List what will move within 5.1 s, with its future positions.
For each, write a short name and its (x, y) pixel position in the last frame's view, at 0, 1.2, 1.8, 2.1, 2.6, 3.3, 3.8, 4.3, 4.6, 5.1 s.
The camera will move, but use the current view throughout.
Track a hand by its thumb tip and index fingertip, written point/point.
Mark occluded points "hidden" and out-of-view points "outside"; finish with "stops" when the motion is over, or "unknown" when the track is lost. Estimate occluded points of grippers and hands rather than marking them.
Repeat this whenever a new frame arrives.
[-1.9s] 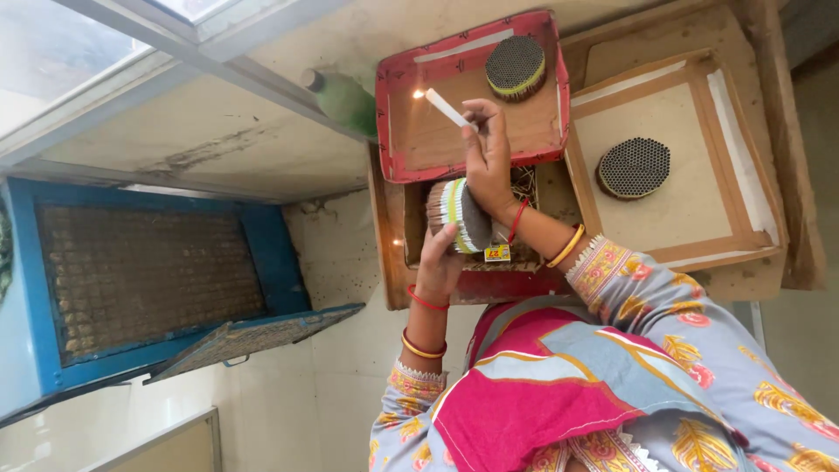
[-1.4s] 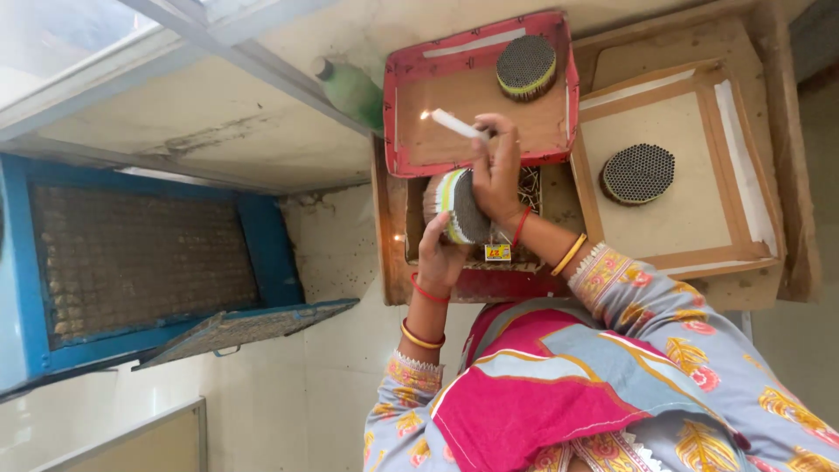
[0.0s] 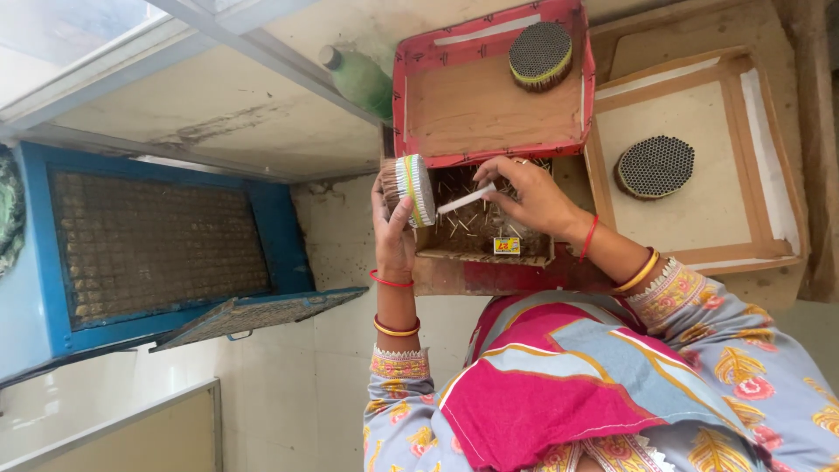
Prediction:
white candle: (467, 199) (458, 175) (460, 170) (463, 202) (461, 161) (460, 160) (458, 182) (455, 157) (462, 202) (455, 188)
right hand: (485, 198)/(481, 175) (480, 172)/(480, 151) (478, 172)/(478, 152) (480, 199)/(477, 179) (479, 162)/(481, 142) (483, 164)/(487, 142) (483, 183)/(485, 159) (475, 160)/(480, 142) (480, 198)/(480, 181) (475, 186)/(476, 166)

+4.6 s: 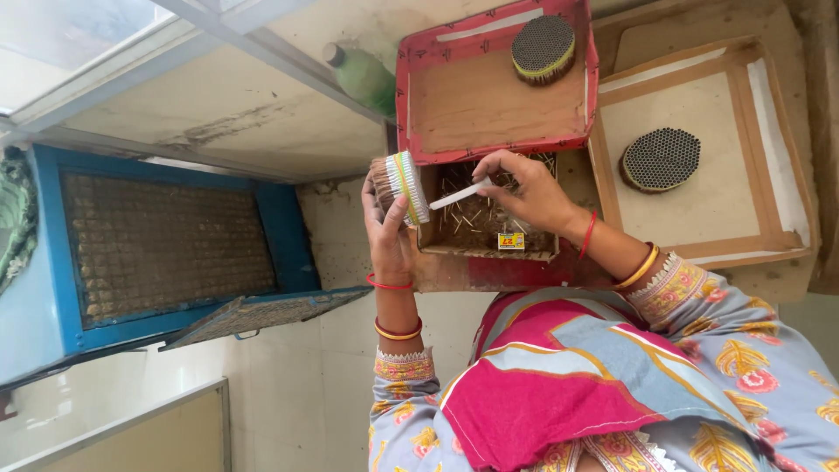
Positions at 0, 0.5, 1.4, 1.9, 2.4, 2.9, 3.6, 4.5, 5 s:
white candle: (461, 194) (454, 180) (434, 203) (407, 217) (419, 198) (460, 178) (457, 181) (459, 171) (459, 193)
round tube bundle with yellow band: (399, 189) (398, 191) (357, 213) (351, 258) (374, 239) (411, 198) (409, 196) (409, 196) (401, 193)
left hand: (401, 196)/(379, 166) (398, 199)/(379, 167) (357, 224)/(337, 200) (347, 264)/(332, 249) (368, 241)/(356, 226) (410, 202)/(393, 184) (405, 202)/(390, 181) (409, 200)/(388, 178) (402, 199)/(382, 178)
right hand: (480, 190)/(479, 172) (474, 179)/(475, 158) (447, 201)/(444, 182) (416, 210)/(409, 201) (437, 194)/(434, 176) (481, 174)/(483, 156) (477, 179)/(478, 161) (478, 172)/(481, 158) (480, 193)/(482, 180)

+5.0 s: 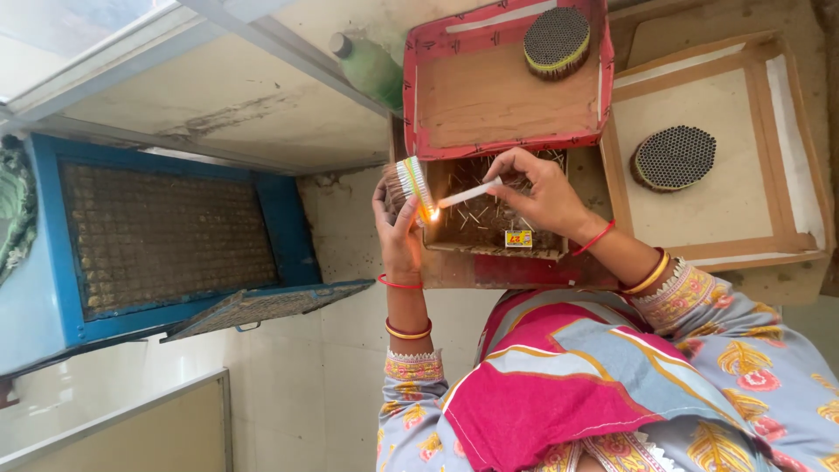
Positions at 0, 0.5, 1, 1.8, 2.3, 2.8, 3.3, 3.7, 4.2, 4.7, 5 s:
white candle: (469, 193) (471, 201) (459, 169) (464, 159) (468, 188) (466, 200) (458, 161) (429, 209) (413, 210) (435, 186) (449, 178)
round tube bundle with yellow band: (409, 191) (409, 193) (413, 194) (416, 196) (409, 194) (407, 193) (407, 198) (361, 235) (363, 262) (393, 235) (416, 220)
left hand: (410, 198)/(389, 176) (408, 198)/(387, 176) (412, 202)/(391, 176) (414, 202)/(395, 176) (409, 200)/(390, 176) (406, 201)/(387, 176) (407, 205)/(388, 179) (357, 243)/(341, 225) (358, 268)/(346, 255) (384, 240)/(384, 217) (402, 228)/(406, 205)
right hand: (491, 192)/(493, 179) (491, 195)/(491, 180) (479, 167)/(483, 152) (485, 159)/(488, 143) (486, 185)/(488, 172) (485, 191)/(486, 179) (480, 162)/(484, 146) (438, 204)/(436, 188) (419, 205)/(413, 192) (452, 176)/(456, 166) (470, 167)/(473, 158)

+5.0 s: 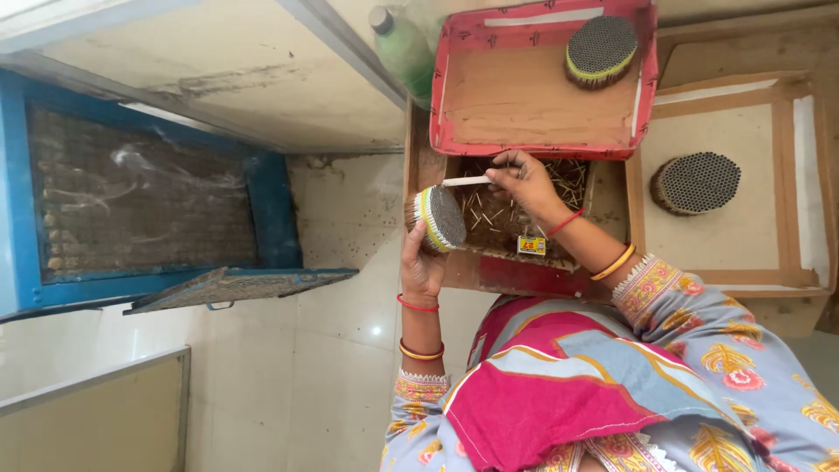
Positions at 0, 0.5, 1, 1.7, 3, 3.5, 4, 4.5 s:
white candle: (469, 180) (445, 199) (426, 204) (473, 180) (495, 203) (515, 141) (580, 84) (627, 93)
round tube bundle with yellow band: (435, 218) (379, 242) (361, 260) (426, 220) (460, 189) (502, 189) (782, 119) (772, 118)
left hand: (421, 224)/(425, 201) (370, 250)/(370, 227) (363, 268)/(359, 247) (418, 226)/(415, 202) (439, 197)/(422, 176) (455, 201)/(455, 172) (674, 125)/(674, 97) (594, 96)/(557, 60)
right hand: (492, 172)/(496, 164) (459, 186)/(463, 173) (427, 197)/(429, 184) (499, 173)/(501, 164) (516, 196)/(518, 182) (537, 146)/(546, 135) (623, 93)/(638, 80) (664, 106)/(680, 95)

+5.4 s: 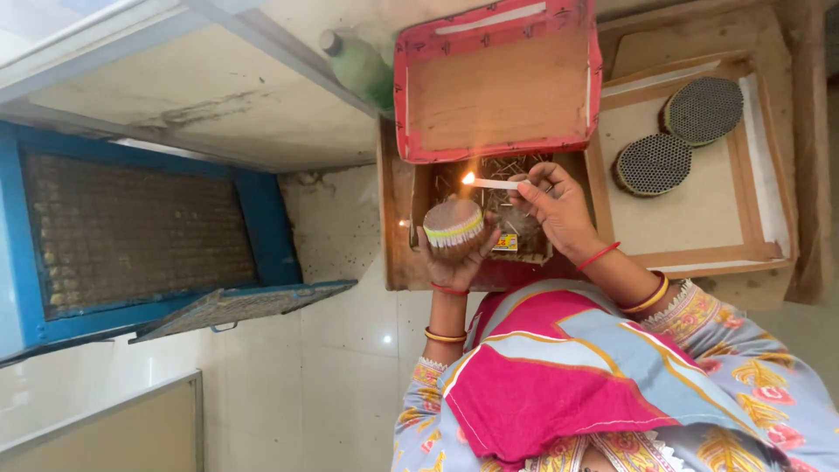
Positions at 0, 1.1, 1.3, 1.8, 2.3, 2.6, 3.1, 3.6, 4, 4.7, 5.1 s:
white candle: (499, 184) (481, 181) (485, 212) (475, 199) (473, 180) (470, 188) (472, 186) (472, 181) (473, 193) (472, 209) (468, 179)
round tube bundle with yellow band: (454, 228) (450, 220) (447, 220) (439, 216) stops
left hand: (413, 230)/(458, 198) (428, 210)/(428, 189) (431, 212)/(429, 191) (425, 214)/(416, 189) (428, 217)/(416, 188) (425, 217)/(411, 189) (425, 216)/(411, 186) (425, 220)/(409, 186) (423, 216)/(402, 186) stops
right hand: (527, 186)/(532, 175) (502, 179)/(506, 168) (504, 206)/(503, 195) (494, 193)/(496, 181) (489, 178)/(493, 166) (492, 184)/(495, 171) (492, 185)/(493, 171) (489, 179)/(491, 167) (492, 188)/(491, 177) (487, 202)/(486, 191) (483, 176)/(485, 165)

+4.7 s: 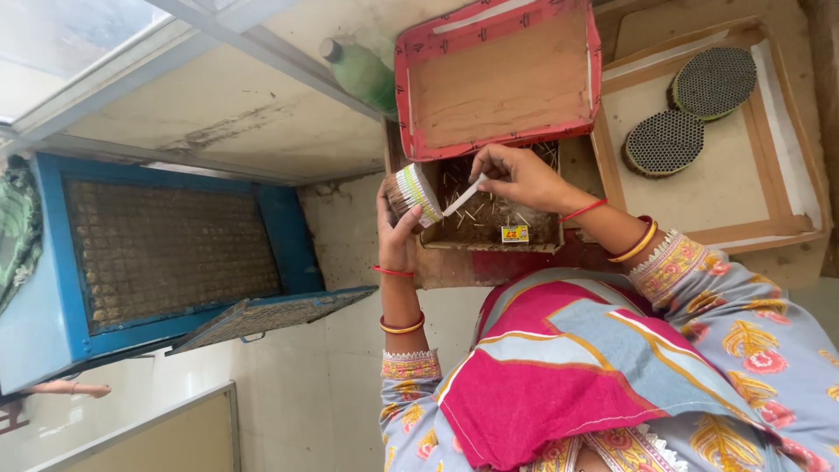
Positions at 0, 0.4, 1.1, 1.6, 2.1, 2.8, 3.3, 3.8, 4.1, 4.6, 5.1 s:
white candle: (465, 195) (459, 166) (462, 188) (454, 164) (452, 159) (454, 177) (453, 175) (422, 198) (407, 213) (405, 204) (436, 188)
round tube bundle with yellow band: (412, 195) (414, 197) (410, 198) (410, 201) (410, 201) (407, 200) (409, 201) (369, 234) (361, 268) (366, 257) (396, 217)
left hand: (416, 208)/(393, 177) (418, 211)/(396, 176) (414, 209)/(391, 178) (418, 213)/(391, 181) (418, 215)/(389, 179) (414, 216)/(387, 178) (416, 218)/(387, 177) (374, 244)/(348, 219) (364, 276)/(340, 258) (370, 264)/(348, 246) (398, 227)/(379, 200)
right hand: (480, 188)/(477, 177) (474, 162)/(475, 151) (477, 181)/(474, 169) (473, 158)/(474, 148) (471, 155)/(471, 142) (468, 170)/(467, 159) (469, 168)/(467, 157) (430, 192)/(425, 179) (411, 207)/(401, 203) (411, 199)/(402, 191) (452, 182)/(449, 170)

